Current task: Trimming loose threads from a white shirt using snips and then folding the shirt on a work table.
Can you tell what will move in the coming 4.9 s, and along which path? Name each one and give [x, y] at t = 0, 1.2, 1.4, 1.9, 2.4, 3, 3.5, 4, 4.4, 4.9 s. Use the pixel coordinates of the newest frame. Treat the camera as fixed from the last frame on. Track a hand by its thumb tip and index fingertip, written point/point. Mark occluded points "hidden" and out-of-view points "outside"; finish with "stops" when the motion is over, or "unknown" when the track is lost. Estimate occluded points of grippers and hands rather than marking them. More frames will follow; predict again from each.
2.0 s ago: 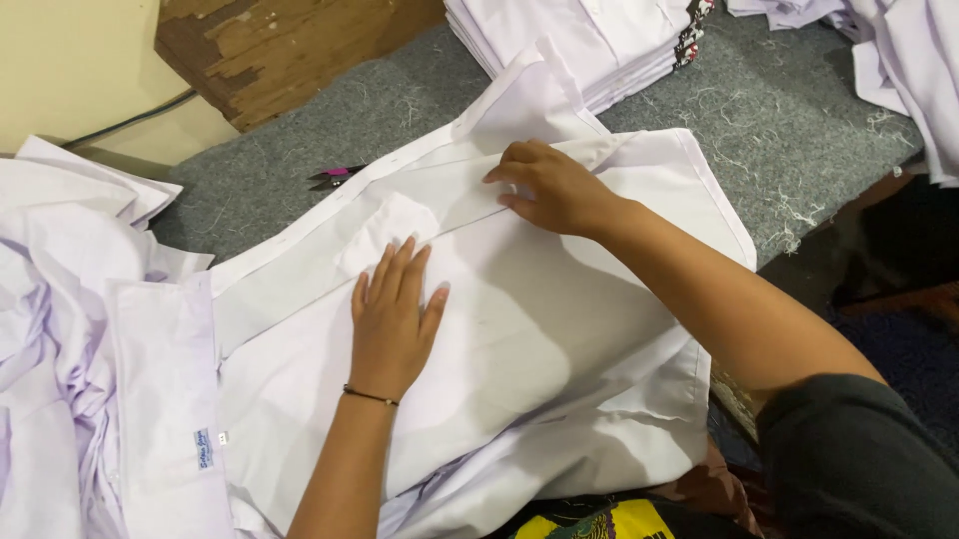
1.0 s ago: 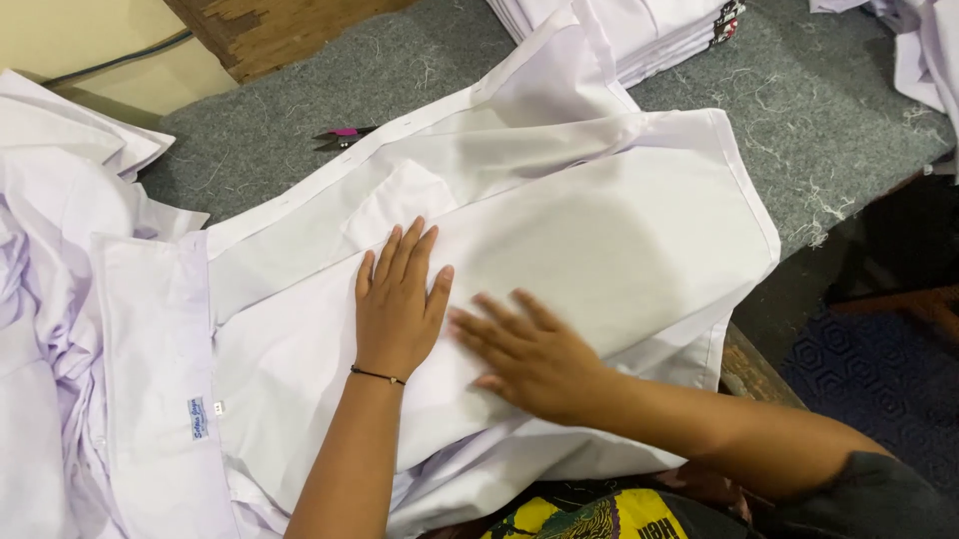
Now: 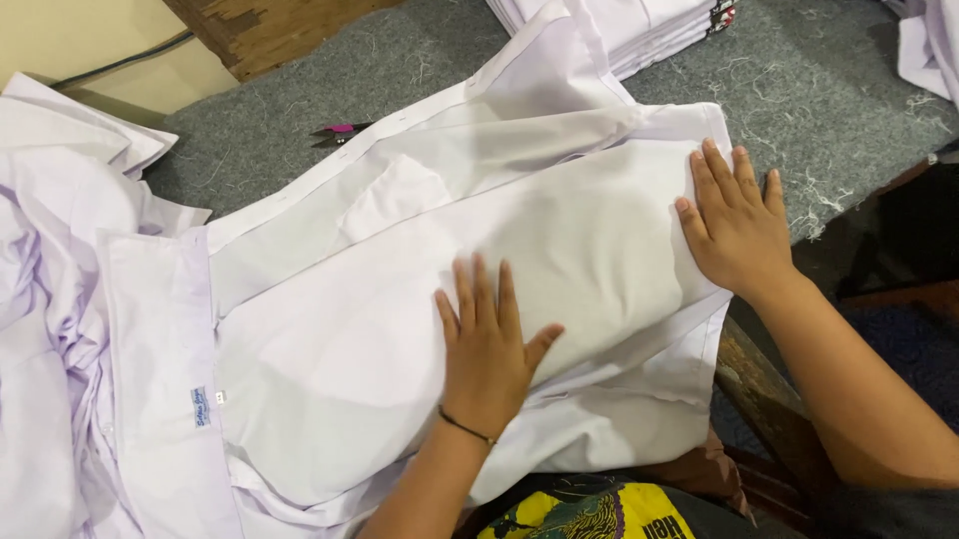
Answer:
white collared shirt with blue label: [450, 287] [450, 287] [453, 287] [457, 301] [476, 317] [491, 364] [481, 369] [475, 359] [494, 362] [512, 369]
left hand: [561, 329]/[505, 264] [482, 326]/[463, 274] [407, 360]/[371, 308] [333, 455]/[351, 447] [354, 482]/[346, 489] outside [212, 417]/[126, 396] [205, 387]/[108, 371] [262, 363]/[173, 309] [185, 427]/[153, 404]
right hand: [682, 201]/[697, 154] [695, 171]/[700, 127] [705, 170]/[714, 125] [758, 152]/[764, 162] [807, 158]/[810, 170] [771, 307]/[785, 318] [708, 175]/[717, 209] [663, 85]/[659, 82] [803, 42]/[797, 28] [900, 75]/[870, 57]

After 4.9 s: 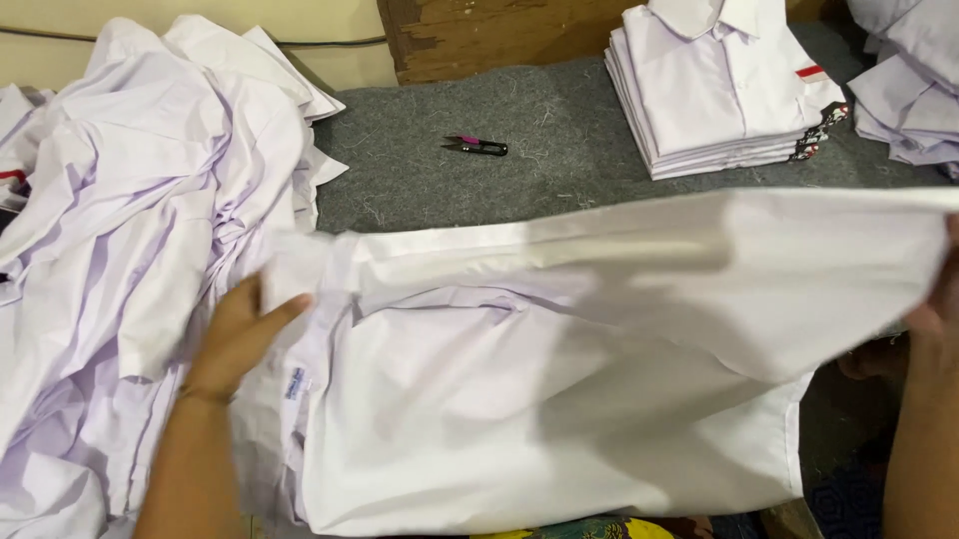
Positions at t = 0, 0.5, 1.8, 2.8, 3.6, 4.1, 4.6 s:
white collared shirt with blue label: [554, 359] [465, 471] [506, 345] [501, 329] stops
left hand: [304, 300]/[280, 279] [61, 461]/[84, 437] [476, 289]/[464, 249] [415, 293]/[390, 253] stops
right hand: [949, 229]/[926, 210] [847, 266]/[885, 282] [513, 288]/[517, 241] [510, 258]/[523, 206] [483, 278]/[490, 226] [690, 225]/[720, 189] [419, 277]/[414, 232]

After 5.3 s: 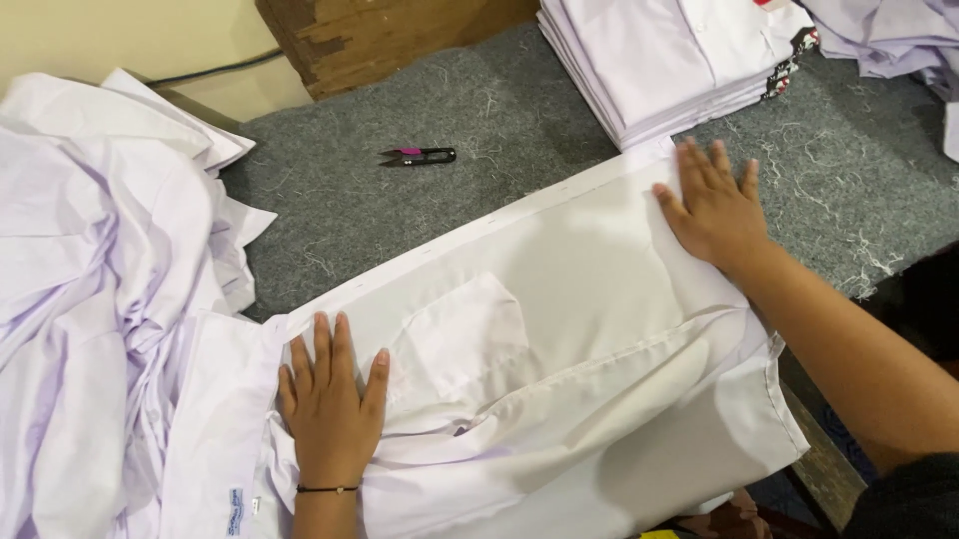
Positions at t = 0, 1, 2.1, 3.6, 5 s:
left hand: [382, 360]/[337, 318] [379, 359]/[337, 318] [388, 370]/[348, 323] [432, 380]/[407, 322] [434, 482]/[400, 431]
right hand: [657, 186]/[680, 148] [694, 204]/[711, 154] [787, 274]/[799, 290] [715, 213]/[719, 160] [395, 323]/[358, 311]

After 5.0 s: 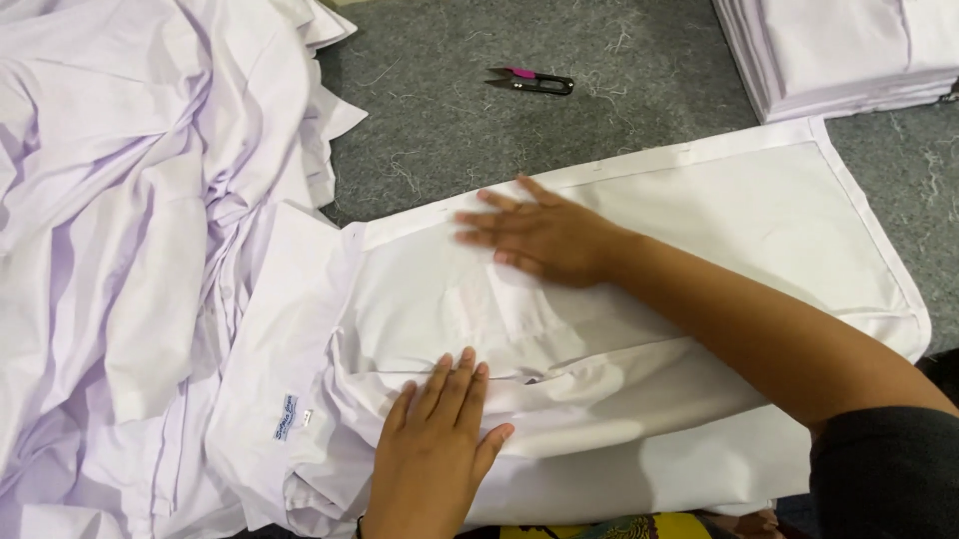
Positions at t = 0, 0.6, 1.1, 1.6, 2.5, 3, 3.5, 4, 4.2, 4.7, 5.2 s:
left hand: [507, 424]/[481, 366] [494, 449]/[464, 397] [493, 469]/[458, 404] [492, 465]/[456, 398] [489, 465]/[452, 401] [485, 458]/[452, 395] [487, 453]/[452, 395] [483, 444]/[450, 413] [480, 442]/[451, 406] [364, 369]/[354, 352] [307, 331]/[295, 335]
right hand: [497, 254]/[455, 233] [480, 326]/[447, 310] [473, 325]/[447, 315] [449, 377]/[459, 381] [431, 372]/[401, 369] [389, 297]/[350, 273] [389, 344]/[354, 334] [438, 390]/[389, 372] [474, 361]/[427, 344] [527, 258]/[507, 219] [532, 255]/[513, 221]

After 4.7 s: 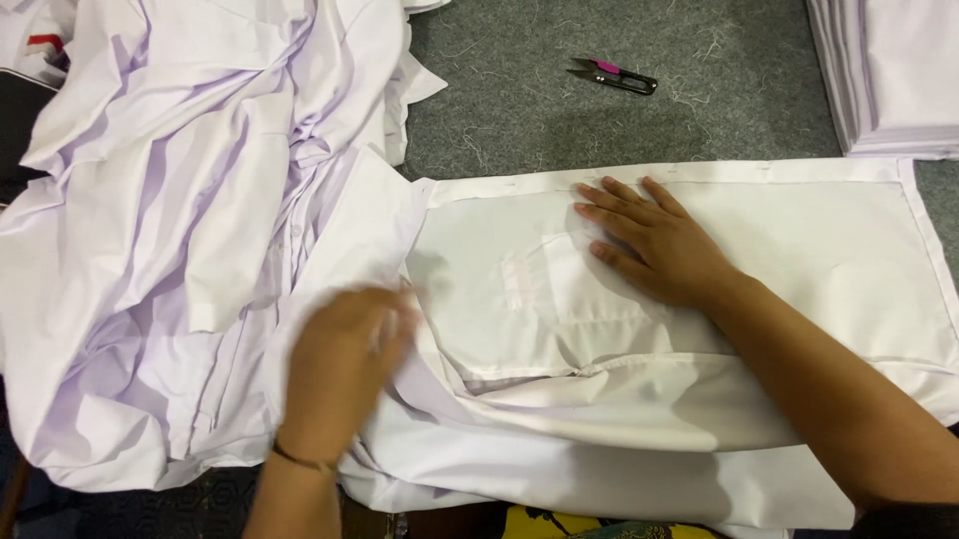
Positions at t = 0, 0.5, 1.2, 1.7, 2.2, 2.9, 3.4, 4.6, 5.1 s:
white collared shirt with blue label: [607, 341] [608, 342] [613, 344] [613, 344] [613, 344] [613, 344] [635, 347] [582, 215] [650, 223]
left hand: [420, 327]/[412, 309] [365, 284]/[353, 286] [465, 154]/[487, 98] [564, 324]/[539, 243] [534, 311]/[500, 243] [545, 299]/[526, 233] [424, 238]/[380, 156] [328, 10]/[282, 27] [469, 99]/[466, 20]
right hand: [592, 248]/[576, 207] [597, 246]/[581, 211] [605, 248]/[586, 209] [581, 302]/[570, 240] [782, 227]/[801, 178] [891, 243]/[917, 188] [915, 202]/[958, 180] unknown

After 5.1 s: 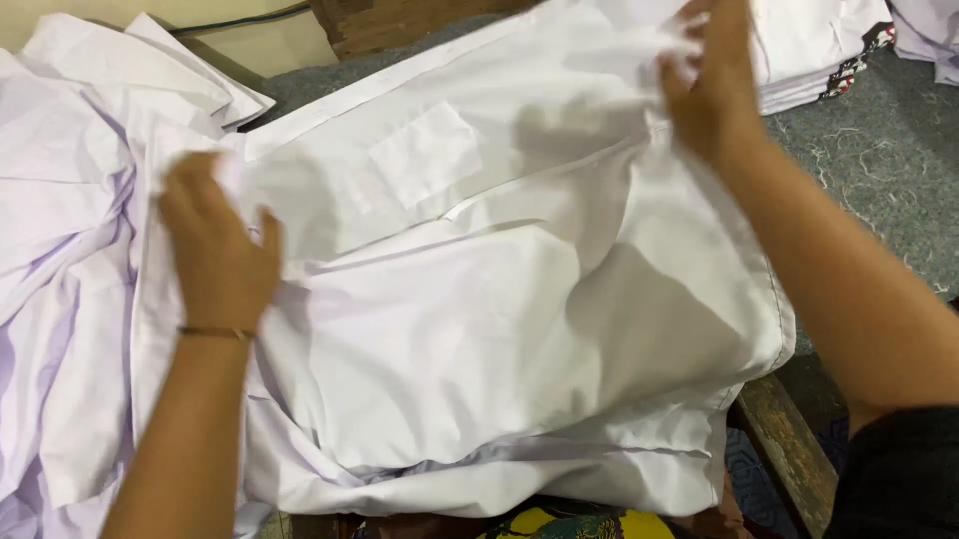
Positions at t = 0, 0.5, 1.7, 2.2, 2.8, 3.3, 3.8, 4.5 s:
white collared shirt with blue label: [465, 269] [477, 292] [484, 296] [480, 309] stops
left hand: [259, 213]/[221, 155] [355, 290]/[346, 268] [342, 259]/[349, 222] [471, 363]/[445, 303] [377, 336]/[329, 291] [409, 334]/[376, 290] [366, 358]/[318, 315] [375, 397]/[345, 340]
right hand: [675, 63]/[684, 16] [726, 123]/[753, 102] [731, 140]/[764, 113] [498, 339]/[492, 284] [612, 267]/[614, 232] [556, 244]/[547, 204] [638, 248]/[654, 194] [682, 298]/[695, 241]

